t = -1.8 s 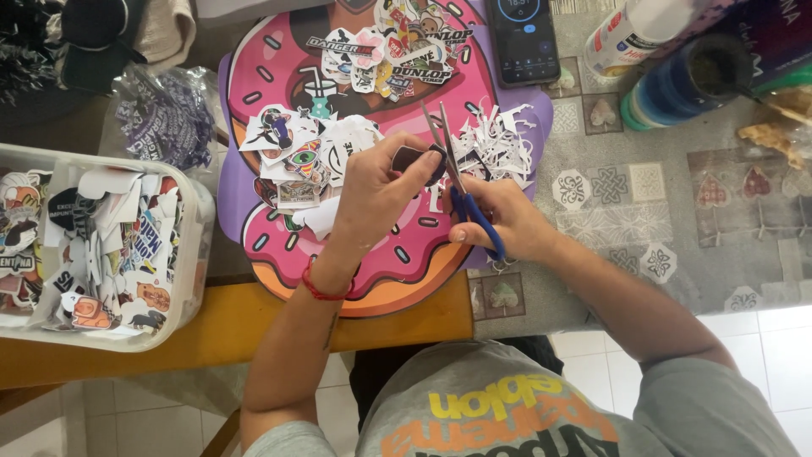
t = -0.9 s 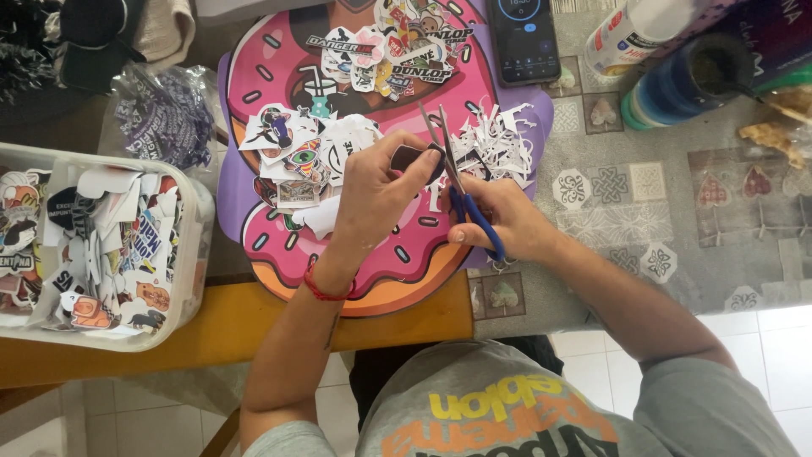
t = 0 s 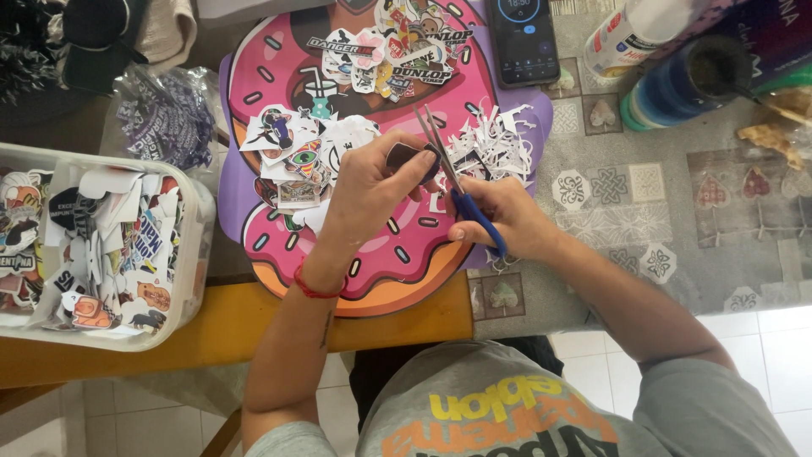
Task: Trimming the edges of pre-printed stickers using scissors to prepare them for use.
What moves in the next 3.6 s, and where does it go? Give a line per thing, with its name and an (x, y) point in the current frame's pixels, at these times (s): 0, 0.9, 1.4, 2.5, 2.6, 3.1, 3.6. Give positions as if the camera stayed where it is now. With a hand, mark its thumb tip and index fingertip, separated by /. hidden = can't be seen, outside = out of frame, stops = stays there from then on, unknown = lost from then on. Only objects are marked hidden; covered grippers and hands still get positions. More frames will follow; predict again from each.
blue-handled scissors: (458, 190) (457, 193) (455, 194) (455, 196) (456, 195) (454, 193) (480, 161)
small black sticker: (414, 161) (412, 162) (412, 161) (413, 164) (414, 166) (416, 164) (430, 180)
left hand: (429, 158)/(436, 162) (426, 159)/(431, 163) (424, 160)/(428, 162) (426, 163)/(426, 169) (427, 162)/(427, 168) (428, 158)/(428, 165) (444, 180)/(445, 183)
right hand: (441, 234)/(456, 221) (441, 238)/(454, 223) (442, 244)/(452, 223) (440, 242)/(455, 224) (439, 241)/(455, 223) (440, 234)/(449, 220) (449, 200)/(456, 190)

